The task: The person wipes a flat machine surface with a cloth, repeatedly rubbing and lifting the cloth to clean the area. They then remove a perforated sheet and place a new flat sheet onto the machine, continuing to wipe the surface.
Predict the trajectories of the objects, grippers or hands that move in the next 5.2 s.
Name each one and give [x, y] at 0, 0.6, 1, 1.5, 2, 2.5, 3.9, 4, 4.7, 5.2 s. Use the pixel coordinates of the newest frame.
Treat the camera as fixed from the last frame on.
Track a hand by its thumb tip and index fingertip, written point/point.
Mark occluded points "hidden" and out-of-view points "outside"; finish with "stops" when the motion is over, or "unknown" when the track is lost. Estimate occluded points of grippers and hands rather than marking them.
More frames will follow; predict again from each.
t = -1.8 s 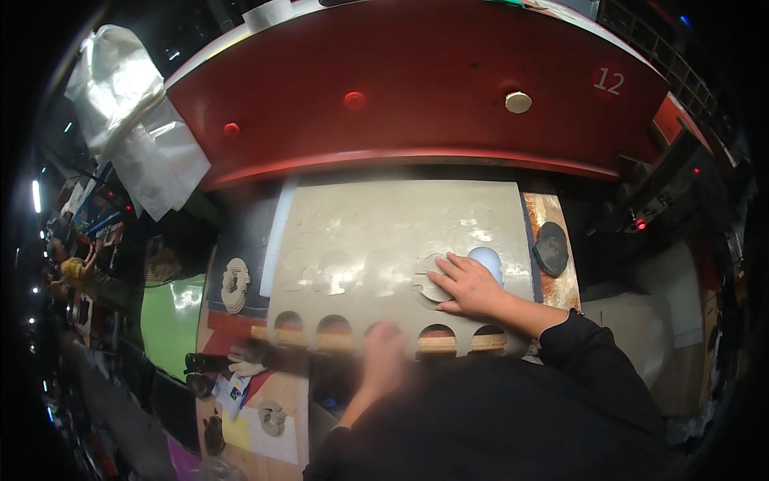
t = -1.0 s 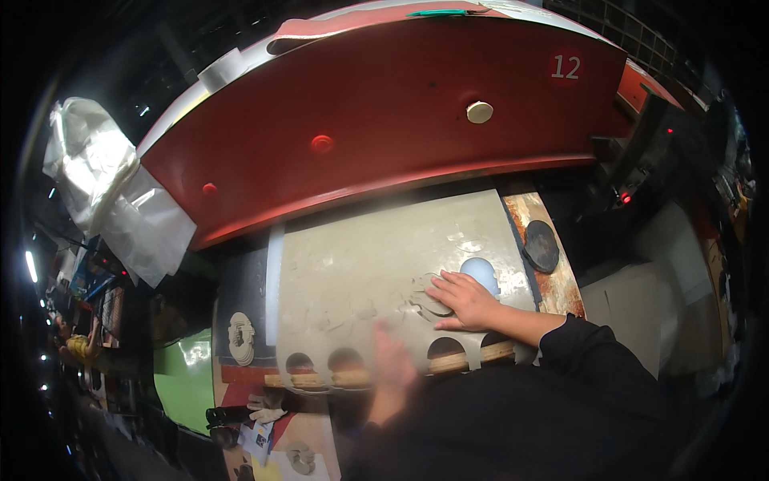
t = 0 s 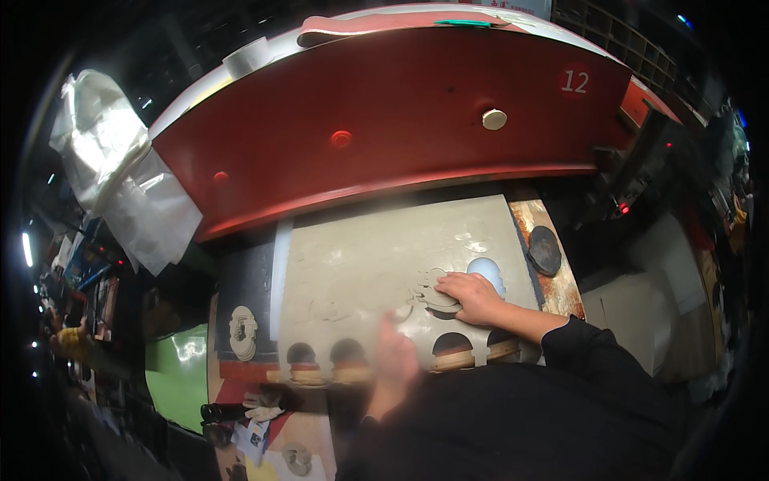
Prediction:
bunch of beige oval cut-outs: [440, 291] [457, 207] [390, 303] [407, 205] [338, 313] [340, 205] [375, 296] [381, 292] [379, 290] [380, 285]
left hand: [401, 336]/[391, 310] [390, 335]/[386, 321] [391, 336]/[392, 322] [343, 348]/[345, 341] [330, 337]/[333, 330] [309, 342]/[308, 340] [377, 306]/[366, 292] [376, 306]/[367, 296] [377, 303]/[360, 290] [368, 293]/[360, 291]
right hand: [455, 303]/[441, 288] [464, 214]/[463, 213] [408, 317]/[391, 295] [413, 202]/[414, 196] [364, 328]/[336, 312] [341, 215]/[341, 204] [387, 299]/[375, 278] [393, 293]/[377, 262] [384, 301]/[385, 268] [384, 299]/[383, 266]

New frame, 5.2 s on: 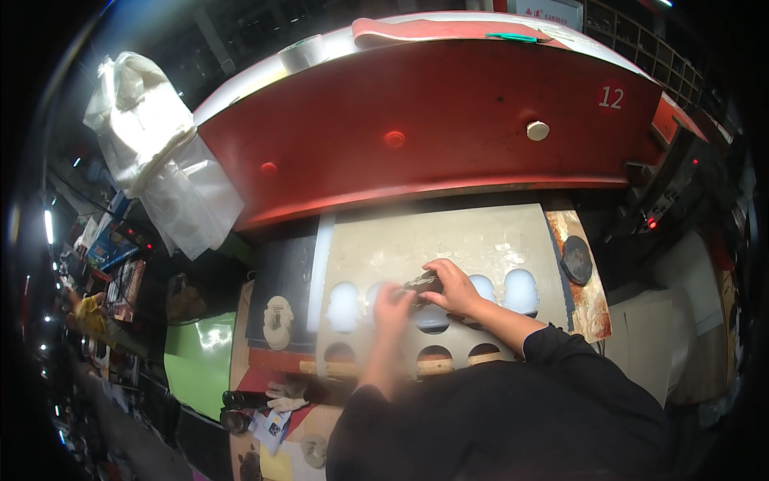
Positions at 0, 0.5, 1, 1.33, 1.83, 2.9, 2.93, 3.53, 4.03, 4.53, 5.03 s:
bunch of beige oval cut-outs: [421, 284] [426, 285] [428, 288] [430, 287] [429, 283] [425, 291] [424, 290] [419, 281] [421, 291] [434, 296] [442, 301]
left hand: [407, 291]/[400, 288] [398, 284]/[403, 284] [395, 279]/[403, 285] [401, 277]/[408, 279] [420, 291]/[411, 281] [429, 289]/[416, 287] [429, 288]/[415, 287] [418, 286]/[404, 284] [419, 288]/[416, 276] [430, 294]/[423, 283] [431, 292]/[431, 288]
right hand: [424, 298]/[426, 265] [429, 292]/[438, 268] [430, 293]/[438, 271] [433, 295]/[433, 277] [438, 286]/[432, 265] [438, 290]/[440, 278] [438, 290]/[440, 278] [427, 290]/[435, 285] [437, 278]/[427, 277] [438, 305]/[434, 297] [454, 283]/[447, 276]

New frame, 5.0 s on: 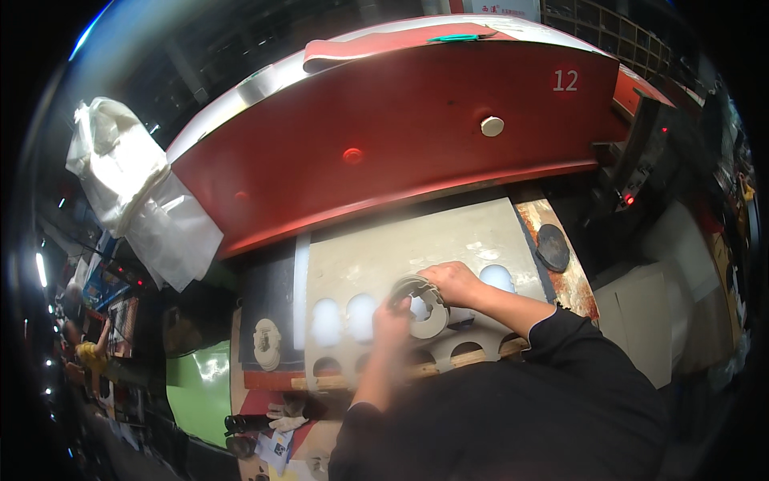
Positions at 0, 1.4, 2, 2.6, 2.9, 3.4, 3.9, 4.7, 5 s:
bunch of beige oval cut-outs: [418, 305] [398, 329] [376, 357] [341, 344] [334, 343] [266, 332] [277, 337] [278, 345] [278, 344]
left hand: [406, 298]/[406, 295] [387, 326]/[384, 317] [359, 348]/[376, 341] [318, 354]/[319, 343] [318, 358]/[318, 353] [268, 351]/[269, 352] [281, 357]/[274, 368] [289, 360]/[265, 360] [286, 352]/[271, 354]
right hand: [427, 287]/[420, 281] [528, 263]/[527, 248] [384, 341]/[365, 337] [357, 325]/[357, 324] [341, 320]/[348, 321] [276, 318]/[280, 305] [275, 328]/[274, 320] [287, 337]/[269, 330] [288, 340]/[270, 330]

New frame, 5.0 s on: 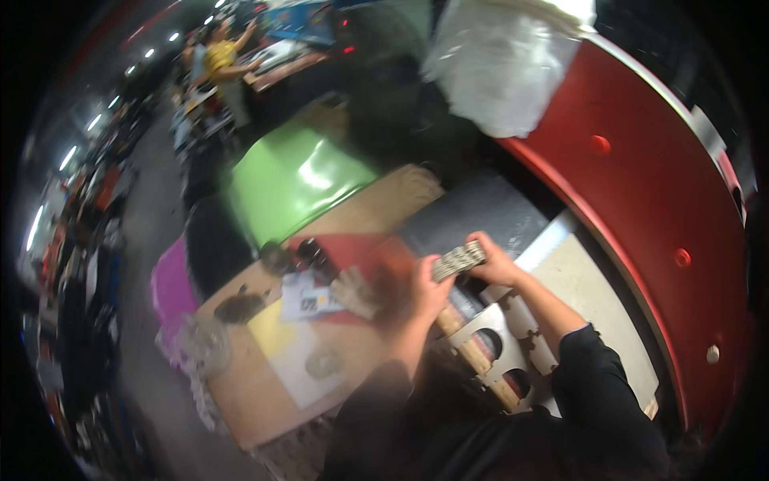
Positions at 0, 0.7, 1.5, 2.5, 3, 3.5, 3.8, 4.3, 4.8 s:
large beige perforated sheet: [571, 325] [571, 325] [571, 325] [559, 345] [559, 349] [564, 354] [560, 351] stops
bunch of beige oval cut-outs: [458, 260] [338, 366] [323, 361] hidden hidden hidden hidden hidden hidden
stack of beige ring-shaped cut-outs: [460, 265] [336, 371] [322, 365] hidden hidden hidden hidden hidden hidden
left hand: [454, 273]/[438, 257] [337, 370]/[329, 357] [320, 358]/[314, 350] [527, 340]/[530, 323] [597, 440]/[596, 435] [573, 465]/[578, 459] [578, 458]/[587, 448] stops
right hand: [470, 269]/[468, 243] [388, 375]/[389, 346] [424, 382]/[420, 352] [604, 406]/[620, 399] [593, 424]/[624, 405] [589, 453]/[612, 429] [586, 444]/[614, 420] [587, 449]/[607, 429] [592, 444]/[610, 430]

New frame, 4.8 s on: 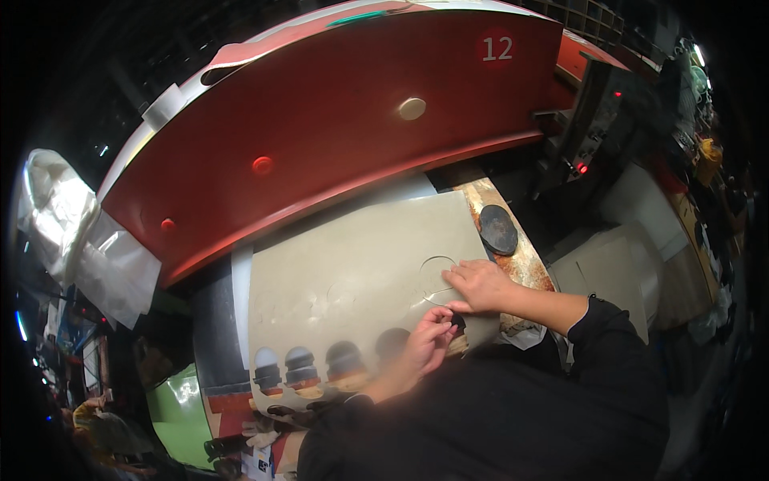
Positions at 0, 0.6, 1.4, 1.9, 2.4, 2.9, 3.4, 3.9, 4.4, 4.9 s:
large beige perforated sheet: [367, 293] [363, 297] [364, 297] [362, 296] [358, 296] [357, 296] [349, 299] stops
small bunch of beige oval cut-outs: hidden hidden hidden hidden hidden hidden [390, 303] [390, 302] [386, 299] [419, 213]
left hand: [448, 325]/[446, 316] [451, 326]/[448, 315] [458, 334]/[449, 311] [456, 335]/[444, 308] [453, 333]/[445, 306] [403, 354]/[399, 342] [386, 349]/[380, 337] [388, 346]/[380, 330] [399, 341]/[396, 328] [386, 350]/[387, 339]
right hand: [450, 303]/[445, 275] [445, 301]/[449, 292] [445, 306]/[442, 290] [443, 302]/[448, 295] [443, 301]/[450, 299] [433, 316]/[433, 298] [406, 333]/[393, 304] [394, 323]/[398, 308] [394, 318]/[391, 309] [422, 213]/[419, 209]

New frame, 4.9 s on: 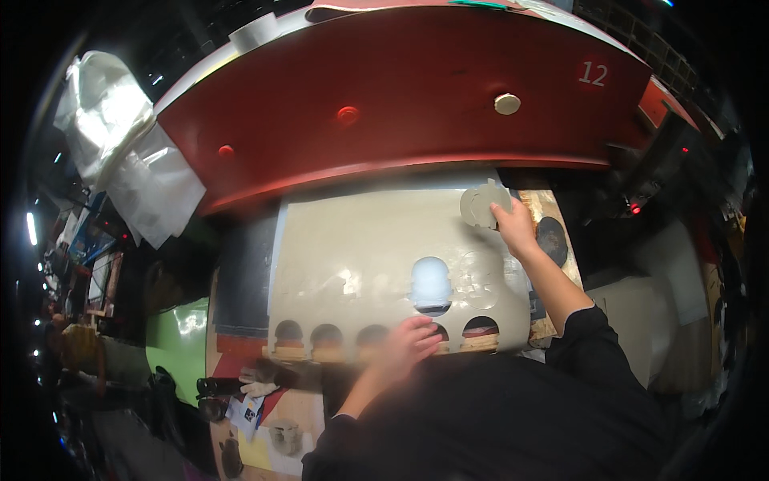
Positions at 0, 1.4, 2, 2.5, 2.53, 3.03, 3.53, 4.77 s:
large beige perforated sheet: [399, 269] [382, 270] [386, 270] [388, 275] [388, 276] [392, 270] stops
small bunch of beige oval cut-outs: [485, 206] [383, 298] [392, 269] [428, 201] [429, 204] [472, 257] [465, 272] [457, 275]
left hand: [421, 330]/[424, 319] [374, 317]/[368, 305] [372, 315]/[366, 310] [374, 325]/[365, 317] [376, 325]/[366, 318] [363, 293]/[359, 291] [471, 341]/[473, 324] [465, 319]/[466, 301]
right hand: [489, 206]/[485, 202] [378, 300]/[387, 296] [407, 260]/[411, 271] [453, 201]/[444, 201] [453, 204]/[444, 203] [490, 276]/[482, 259] [474, 288]/[469, 272] [465, 291]/[470, 286]

